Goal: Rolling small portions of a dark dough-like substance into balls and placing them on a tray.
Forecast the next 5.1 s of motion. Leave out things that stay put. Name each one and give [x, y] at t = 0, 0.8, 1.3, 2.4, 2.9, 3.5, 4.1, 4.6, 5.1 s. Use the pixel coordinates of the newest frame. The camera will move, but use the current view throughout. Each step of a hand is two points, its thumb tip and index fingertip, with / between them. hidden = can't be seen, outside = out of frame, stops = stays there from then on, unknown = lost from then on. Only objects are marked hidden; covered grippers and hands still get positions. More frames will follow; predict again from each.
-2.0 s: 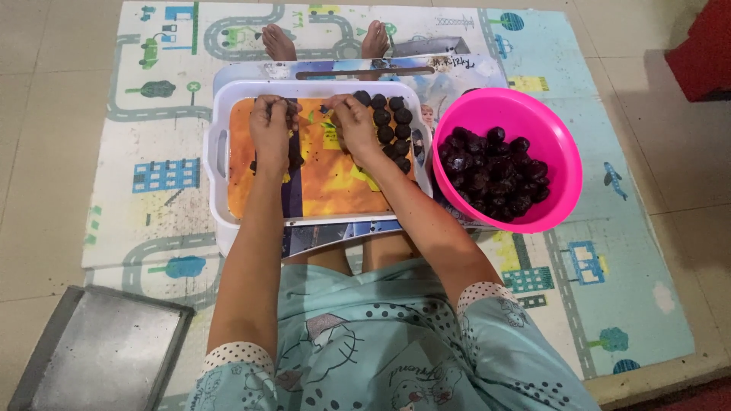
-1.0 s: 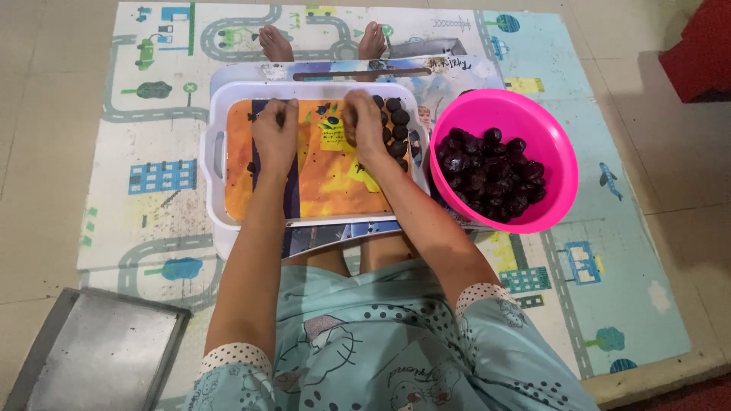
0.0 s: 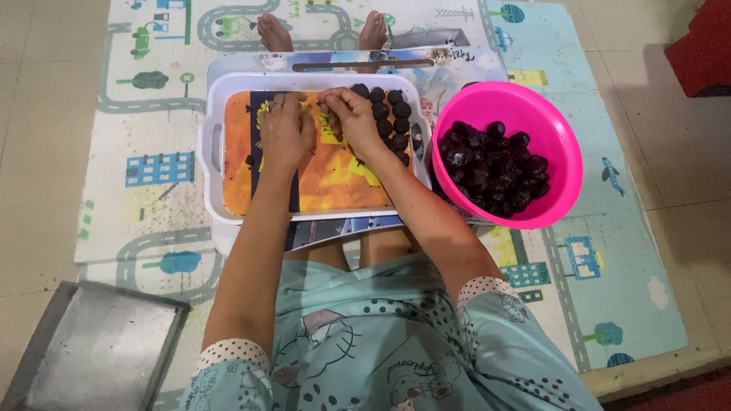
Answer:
left hand: [308, 117]/[304, 101] [325, 116]/[321, 94] [329, 121]/[326, 93] [316, 110]/[314, 83] [320, 113]/[314, 82] [327, 119]/[321, 87] [329, 109]/[325, 88] [333, 112]/[325, 92] [329, 113]/[326, 85]
right hand: [331, 94]/[321, 95] [323, 100]/[320, 91] [321, 104]/[316, 103] [323, 96]/[317, 84] [321, 104]/[317, 94] [324, 100]/[318, 93] [330, 94]/[319, 95] [332, 97]/[323, 97] [329, 100]/[322, 95]

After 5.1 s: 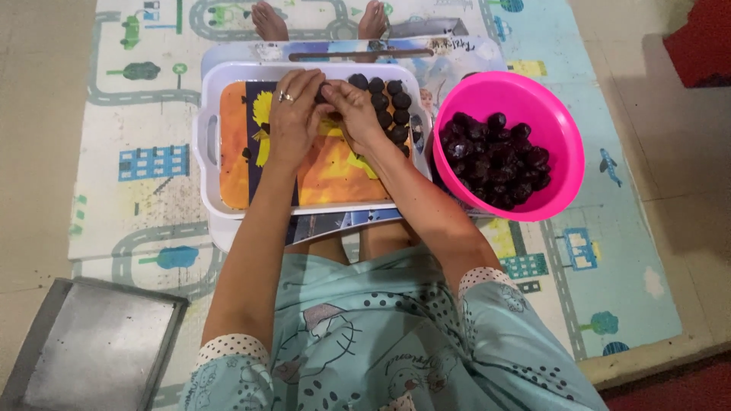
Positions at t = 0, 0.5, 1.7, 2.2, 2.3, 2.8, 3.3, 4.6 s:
dark dough ball: [322, 91] [321, 90] [327, 93] [326, 89] [323, 88] [325, 96] [326, 99] [380, 81]
left hand: [326, 106]/[323, 77] [330, 104]/[314, 79] [330, 108]/[327, 79] [327, 103]/[315, 76] [320, 100]/[318, 77] [324, 107]/[327, 75] [324, 109]/[329, 77] [312, 108]/[291, 121]
right hand: [325, 93]/[318, 87] [328, 88]/[318, 86] [334, 88]/[323, 86] [330, 88]/[323, 79] [335, 86]/[322, 78] [326, 94]/[319, 86] [328, 94]/[319, 90] [381, 81]/[392, 65]

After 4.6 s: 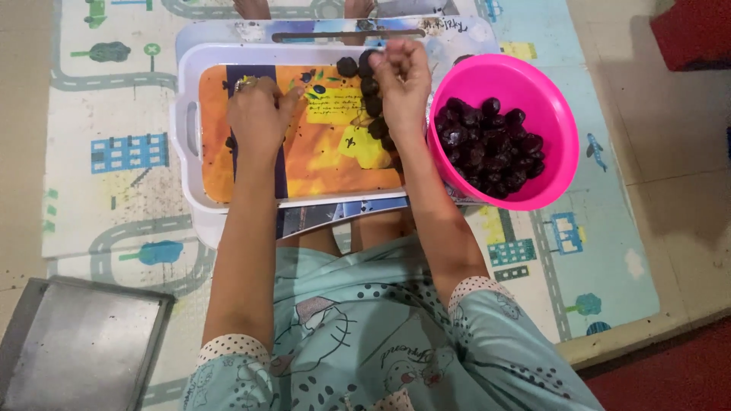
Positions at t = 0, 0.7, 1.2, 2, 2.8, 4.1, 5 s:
dark dough ball: [370, 62] [347, 83] stops
dark dough ball: hidden hidden [302, 95] [271, 132] [269, 133] [300, 105] hidden
left hand: [298, 90]/[275, 103] [292, 92]/[284, 93] [291, 75]/[291, 88] [148, 83]/[183, 57] [261, 143]/[257, 126] [290, 101]/[284, 101] [261, 69]/[258, 111]
right hand: [371, 62]/[383, 44] [370, 56]/[365, 46] [303, 103]/[301, 78] [287, 120]/[280, 117] [278, 147]/[266, 128] [298, 108]/[292, 101] [296, 77]/[307, 111]

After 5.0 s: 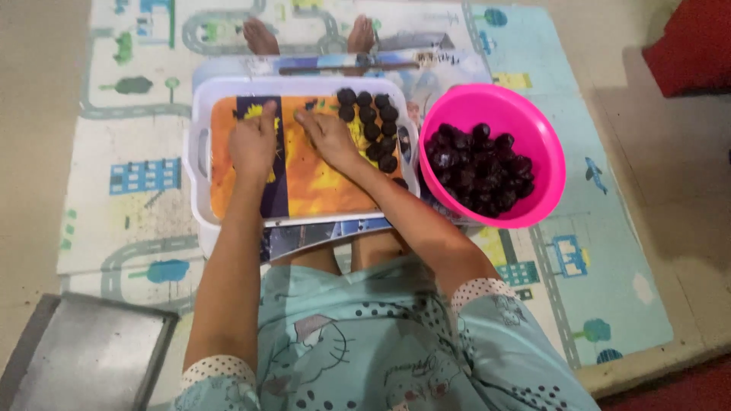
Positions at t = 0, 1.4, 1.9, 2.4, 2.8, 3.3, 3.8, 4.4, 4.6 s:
dark dough ball: hidden [293, 122] [302, 131] [289, 114] [232, 105] [239, 161] [322, 117] [310, 117] [305, 117]
small dark dough lump: hidden [206, 101] [202, 108] [166, 116] [164, 124] [169, 124] [257, 122] [261, 134] [260, 134]
left hand: [268, 98]/[265, 136] [194, 94]/[198, 82] [180, 104]/[191, 88] [139, 115]/[157, 96] [140, 125]/[156, 104] [146, 125]/[161, 103] [262, 123]/[259, 109] [271, 131]/[270, 122] [297, 133]/[293, 107]
right hand: [300, 105]/[311, 136] [298, 132]/[287, 121] [305, 138]/[299, 126] [286, 119]/[291, 123] [237, 107]/[240, 109] [247, 168]/[240, 167] [320, 100]/[307, 106] [311, 81]/[317, 121] [303, 106]/[306, 101]

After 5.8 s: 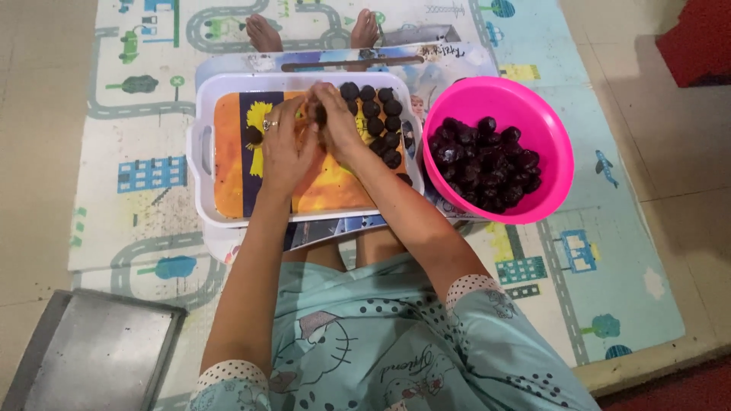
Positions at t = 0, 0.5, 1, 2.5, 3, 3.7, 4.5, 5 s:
dark dough ball: [318, 113] [298, 112] [296, 109] [296, 105] [295, 105] [297, 108] stops
left hand: [315, 125]/[304, 99] [309, 123]/[298, 98] [304, 116]/[285, 88] [304, 117]/[291, 99] [297, 121]/[289, 95] [299, 124]/[292, 102] [304, 128]/[295, 106] [296, 127]/[293, 105]
right hand: [316, 86]/[305, 100] [297, 106]/[294, 93] [302, 102]/[291, 101] [295, 103]/[292, 91] [293, 108]/[291, 99] [295, 112]/[294, 108] [296, 113]/[291, 111] [291, 118]/[289, 108]

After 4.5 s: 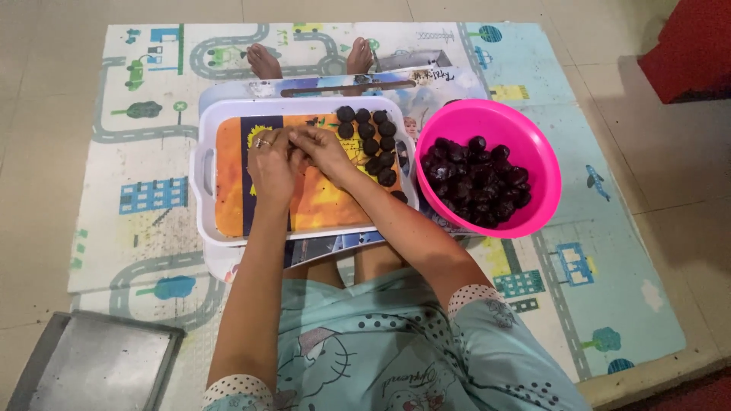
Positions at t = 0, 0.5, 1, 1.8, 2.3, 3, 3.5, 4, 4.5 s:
dark dough ball: [291, 137] [292, 135] [295, 133] [297, 136] [300, 137] [297, 134] [299, 132] [299, 132] [301, 124]
left hand: [302, 149]/[293, 129] [295, 148]/[292, 128] [298, 146]/[290, 125] [303, 144]/[297, 126] [313, 145]/[300, 122] [306, 144]/[296, 122] [308, 143]/[296, 118] [308, 138]/[299, 119] [301, 137]/[296, 109]
right hand: [294, 135]/[289, 133] [290, 140]/[288, 131] [296, 133]/[293, 136] [299, 132]/[293, 134] [301, 128]/[294, 127] [302, 131]/[293, 132] [302, 123]/[294, 122] [300, 126]/[294, 125] [299, 127]/[290, 119]

